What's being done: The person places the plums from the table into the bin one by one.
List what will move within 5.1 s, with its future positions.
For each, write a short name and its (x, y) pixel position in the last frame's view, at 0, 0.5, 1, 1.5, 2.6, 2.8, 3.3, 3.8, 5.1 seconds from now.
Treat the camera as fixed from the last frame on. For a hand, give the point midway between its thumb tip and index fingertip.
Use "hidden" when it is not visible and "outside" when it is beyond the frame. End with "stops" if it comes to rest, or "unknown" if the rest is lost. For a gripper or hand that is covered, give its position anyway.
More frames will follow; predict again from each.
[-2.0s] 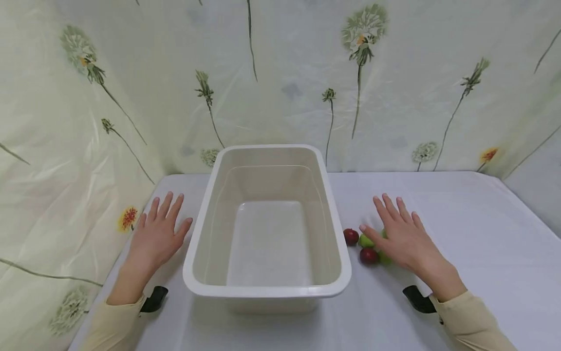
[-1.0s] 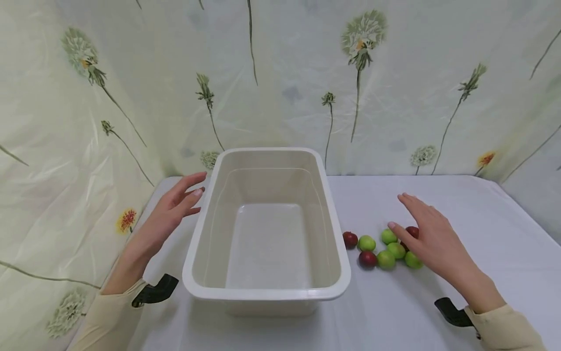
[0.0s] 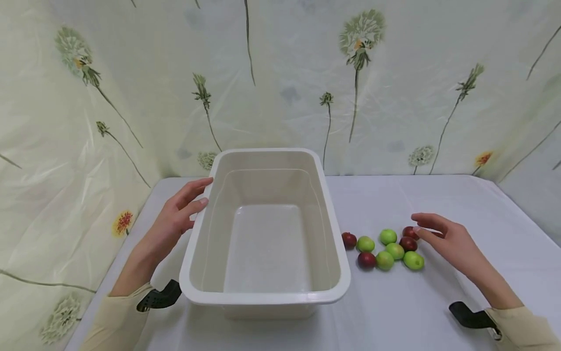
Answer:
red plum: (409, 233) (409, 233) (410, 232) (409, 231) (399, 218) (395, 216) (388, 209) (378, 201) (357, 173)
right hand: (419, 221) (416, 226) (415, 227) (415, 227) (407, 215) (403, 213) (396, 207) (386, 200) (368, 173)

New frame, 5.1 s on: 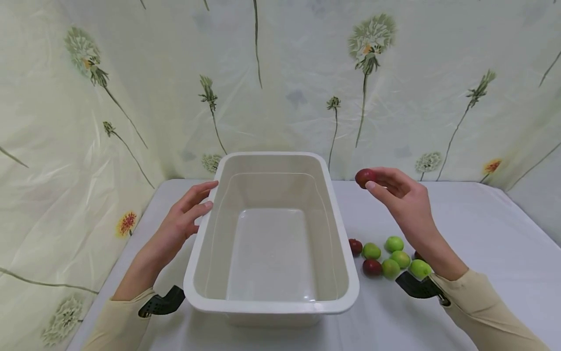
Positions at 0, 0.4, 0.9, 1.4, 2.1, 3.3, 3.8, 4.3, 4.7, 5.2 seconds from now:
red plum: (366, 178) (351, 172) (331, 174) (307, 182) (291, 208) (290, 242) stops
right hand: (376, 179) (362, 172) (341, 174) (318, 183) (300, 210) (317, 192) (351, 189) (381, 201) (403, 212) (418, 221)

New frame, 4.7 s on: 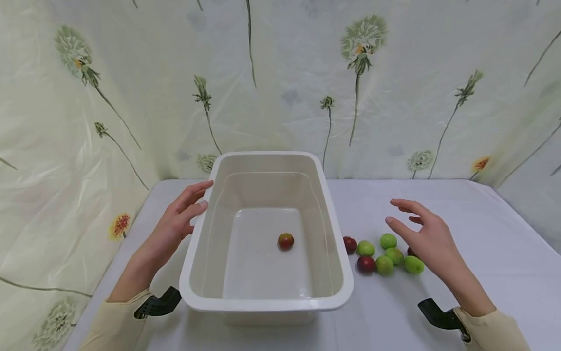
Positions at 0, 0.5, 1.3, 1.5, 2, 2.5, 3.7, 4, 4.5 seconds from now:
red plum: (412, 252) (412, 252) (412, 252) (412, 252) (418, 252) (419, 250) (410, 241) (401, 235) (383, 227)
right hand: (396, 209) (410, 217) (419, 235) (419, 240) (421, 242) (423, 243) (414, 234) (403, 229) (388, 223)

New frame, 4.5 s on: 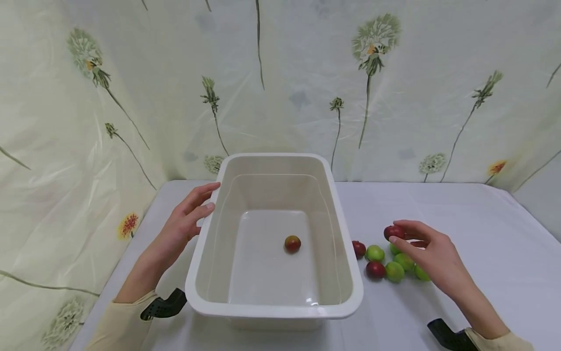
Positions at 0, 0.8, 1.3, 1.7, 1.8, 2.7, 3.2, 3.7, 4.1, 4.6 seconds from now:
red plum: (394, 234) (379, 217) (370, 206) (366, 194) (365, 192) (341, 175) (319, 178) (299, 191) (293, 205) (292, 215)
right hand: (398, 228) (384, 214) (377, 203) (374, 192) (373, 190) (350, 174) (328, 178) (308, 192) (302, 205) (303, 206)

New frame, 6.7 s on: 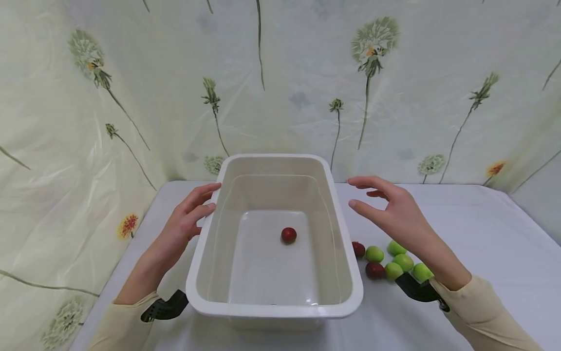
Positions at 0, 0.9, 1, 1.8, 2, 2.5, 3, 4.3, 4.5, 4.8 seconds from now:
right hand: (358, 192) (390, 210) (394, 213) (418, 236) (419, 240) (424, 250) (423, 261) (423, 261) (421, 259) (418, 255)

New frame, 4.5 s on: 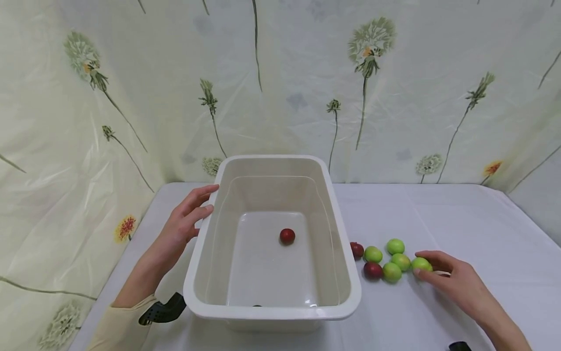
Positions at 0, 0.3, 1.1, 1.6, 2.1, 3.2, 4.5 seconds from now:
green plum: (422, 267) (419, 263) (404, 255) (398, 248) (388, 238) (369, 216) (337, 186)
right hand: (419, 259) (417, 255) (405, 245) (400, 240) (390, 232) (373, 213) (343, 185)

